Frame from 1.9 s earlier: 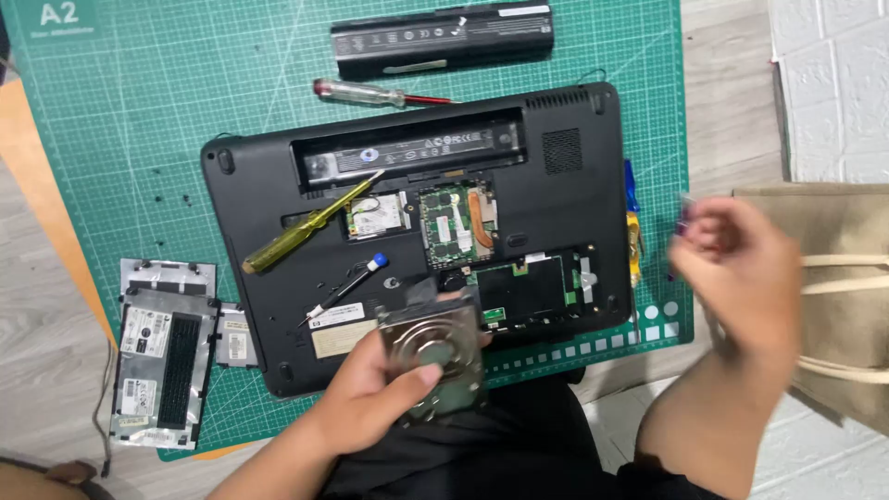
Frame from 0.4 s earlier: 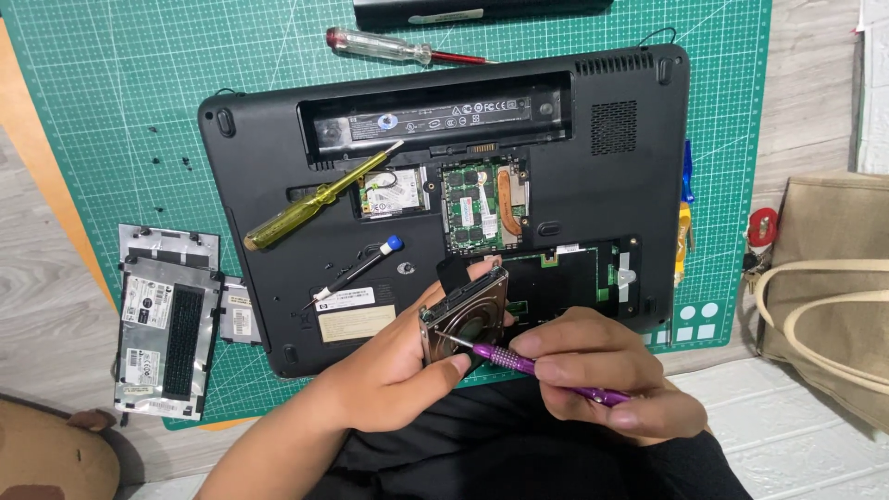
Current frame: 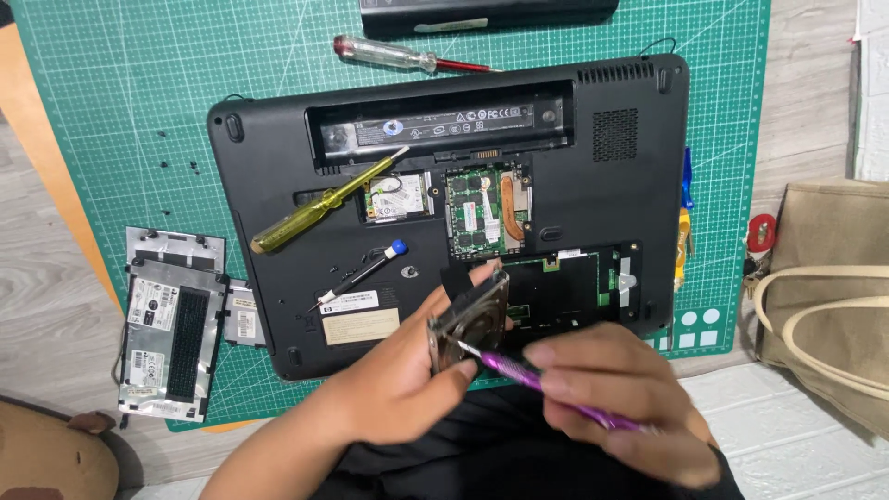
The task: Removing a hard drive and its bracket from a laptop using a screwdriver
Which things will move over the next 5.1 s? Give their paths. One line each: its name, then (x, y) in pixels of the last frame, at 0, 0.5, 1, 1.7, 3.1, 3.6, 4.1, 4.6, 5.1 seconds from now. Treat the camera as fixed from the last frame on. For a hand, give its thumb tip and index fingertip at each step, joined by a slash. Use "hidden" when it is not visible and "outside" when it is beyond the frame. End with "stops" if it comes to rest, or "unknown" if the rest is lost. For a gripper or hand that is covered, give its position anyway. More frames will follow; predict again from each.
silver hard drive with bracket: (469, 325) (447, 367) (424, 362) (415, 374) (426, 372) (431, 349) (434, 351) (436, 351) (448, 354)
purple precision screwdriver: (556, 390) (547, 447) (525, 430) (504, 441) (529, 414) (525, 325) (522, 330) (521, 333) (526, 345)
left hand: (468, 363)/(498, 290) (432, 410)/(462, 313) (426, 393)/(421, 301) (416, 408)/(408, 318) (444, 412)/(457, 299) (371, 338)/(490, 281) (378, 346)/(488, 281) (384, 353)/(487, 281) (411, 410)/(490, 293)
right hand: (543, 409)/(609, 434) (555, 438)/(550, 423) (531, 444)/(511, 402) (484, 442)/(482, 411) (542, 422)/(482, 397) (531, 337)/(532, 319) (526, 346)/(526, 323) (527, 345)/(523, 324) (542, 402)/(531, 350)

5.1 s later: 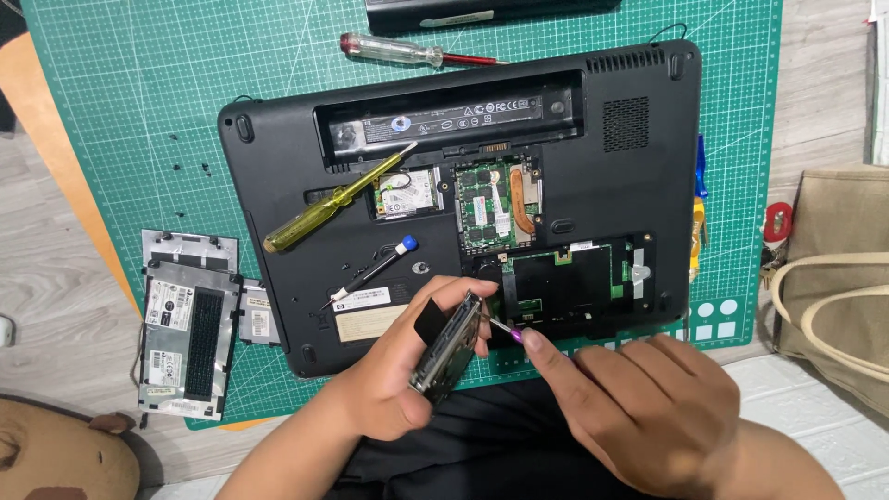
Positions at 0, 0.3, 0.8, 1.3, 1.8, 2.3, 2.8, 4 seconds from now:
silver hard drive with bracket: (449, 350) (451, 361) (458, 394) (445, 379) (446, 383) (452, 404) (453, 416) (439, 376)
purple precision screwdriver: (528, 340) (529, 350) (546, 365) (552, 370) (555, 371) (533, 375) (541, 388) (571, 378)
left hand: (410, 406)/(491, 288) (424, 436)/(484, 300) (447, 482)/(483, 329) (418, 461)/(469, 298) (414, 463)/(478, 306) (427, 488)/(486, 325) (422, 498)/(495, 343) (394, 450)/(477, 300)
right hand: (546, 397)/(533, 345) (540, 364)/(529, 342) (545, 365)/(521, 366) (535, 398)/(506, 347) (533, 428)/(517, 353) (520, 372)/(500, 392) (520, 395)/(489, 376) (543, 400)/(527, 367)

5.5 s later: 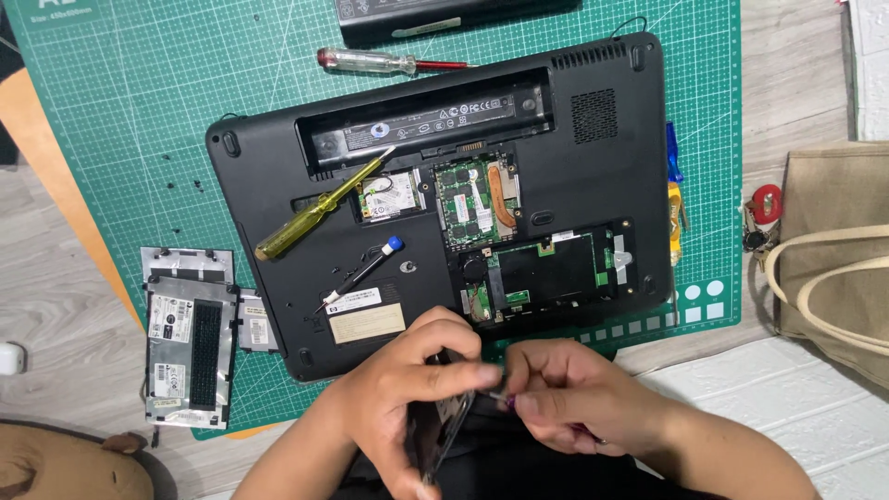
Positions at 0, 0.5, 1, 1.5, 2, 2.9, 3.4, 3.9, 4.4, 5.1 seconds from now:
silver hard drive with bracket: (442, 417) (416, 243) (447, 244) (454, 242) (457, 241) (458, 246) (463, 254) stops
purple precision screwdriver: (535, 411) (649, 301) (550, 273) (528, 295) (524, 299) (536, 337) (540, 359) (557, 340) (550, 346) (572, 336)
left hand: outside/(497, 377) (308, 183)/(459, 180) (382, 205)/(491, 198) (399, 212)/(488, 204) (402, 217)/(493, 204) (412, 245)/(454, 203) (419, 254)/(462, 204) (414, 266)/(455, 205) (407, 259)/(450, 201) (419, 262)/(449, 200)
right hand: (519, 401)/(521, 400) (634, 364)/(644, 331) (530, 292)/(506, 283) (485, 317)/(594, 295) (496, 320)/(579, 304) (542, 341)/(531, 328) (546, 361)/(498, 358) (585, 367)/(564, 341) (578, 371)/(582, 367) (620, 338)/(607, 333)

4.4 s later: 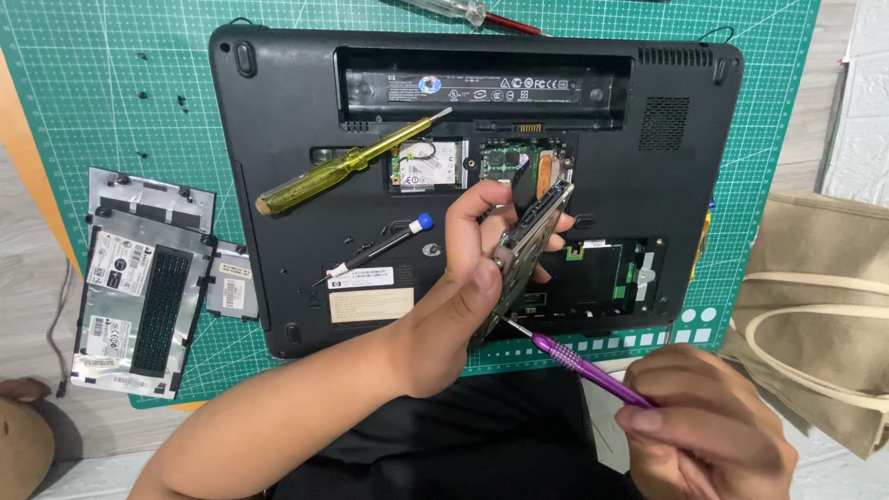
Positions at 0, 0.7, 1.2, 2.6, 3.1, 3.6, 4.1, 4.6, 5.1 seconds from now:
silver hard drive with bracket: (526, 260) (528, 267) (527, 280) (537, 288) stops
purple precision screwdriver: (600, 378) (618, 367) (629, 367) (631, 386) (641, 393) (642, 384) (639, 375) (635, 381) (634, 355)
left hand: (484, 267)/(515, 199) (498, 273)/(515, 197) (509, 276)/(513, 194) (519, 291)/(525, 203) (521, 295)/(526, 206) (520, 291)/(528, 205) (522, 293)/(528, 205) (513, 284)/(526, 204) (500, 282)/(527, 205)
right hand: (630, 410)/(637, 407) (669, 377)/(664, 373) (649, 458)/(651, 437) (650, 446)/(632, 442) (641, 416)/(632, 404) (649, 402)/(678, 445) (641, 409)/(684, 402) (637, 437)/(651, 427) (637, 376)/(677, 386)

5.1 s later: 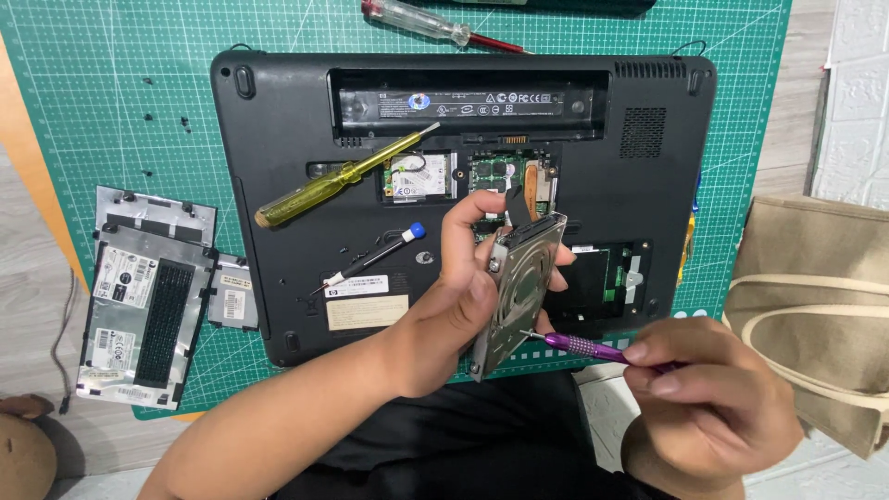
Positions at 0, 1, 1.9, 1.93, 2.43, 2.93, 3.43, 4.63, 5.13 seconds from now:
silver hard drive with bracket: (520, 292) (290, 394) (371, 337) (372, 337) (346, 347) (471, 360) (521, 347) (519, 342) (484, 412)
purple precision screwdriver: (618, 354) (526, 320) (534, 301) (536, 302) (545, 301) (643, 416) (625, 410) (585, 405) (588, 481)
left hand: (480, 284)/(510, 212) (219, 360)/(284, 318) (321, 349)/(347, 261) (318, 352)/(345, 264) (271, 365)/(337, 292) (421, 343)/(479, 256) (481, 320)/(578, 284) (479, 335)/(559, 274) (462, 491)/(497, 324)
right hand: (621, 374)/(660, 383) (545, 328)/(562, 331) (544, 306)/(562, 299) (546, 308)/(567, 299) (569, 305)/(600, 296) (714, 462)/(689, 439) (683, 447)/(708, 472) (609, 465)/(626, 453) (599, 486)/(597, 448)

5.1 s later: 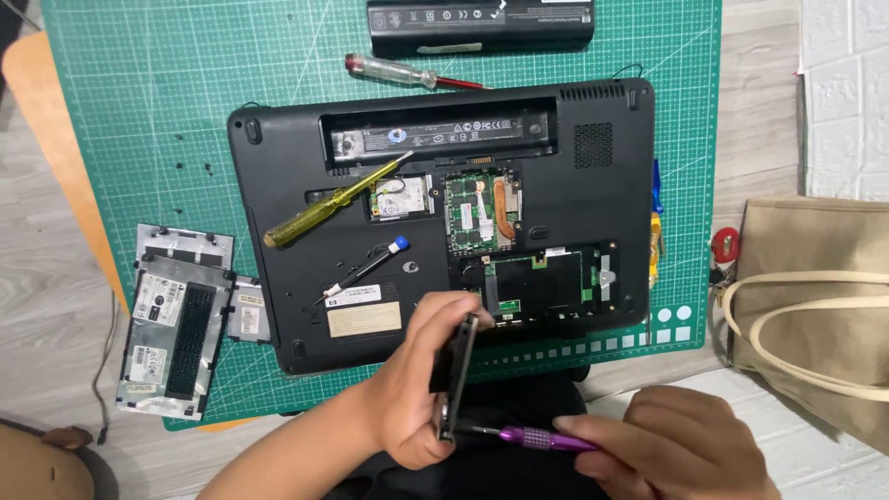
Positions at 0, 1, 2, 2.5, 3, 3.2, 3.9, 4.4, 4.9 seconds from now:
silver hard drive with bracket: (457, 375) (401, 426) (401, 408) (394, 406) (409, 389) (426, 364) (422, 342) (394, 324) (279, 300)
purple precision screwdriver: (563, 443) (516, 448) (514, 454) (508, 448) (518, 414) (542, 412) (530, 375) (537, 314) (564, 287)
left hand: (438, 439)/(469, 302) (395, 496)/(395, 347) (389, 466)/(400, 331) (386, 467)/(394, 331) (401, 457)/(408, 313) (417, 435)/(419, 290) (413, 407)/(415, 265) (367, 394)/(389, 250) (217, 380)/(239, 236)
right hand: (571, 446)/(569, 413) (529, 450)/(520, 417) (538, 490)/(526, 466) (531, 458)/(541, 467) (537, 415)/(563, 413) (551, 428)/(595, 442) (550, 381)/(568, 365) (549, 321)/(568, 310) (576, 293)/(603, 284)

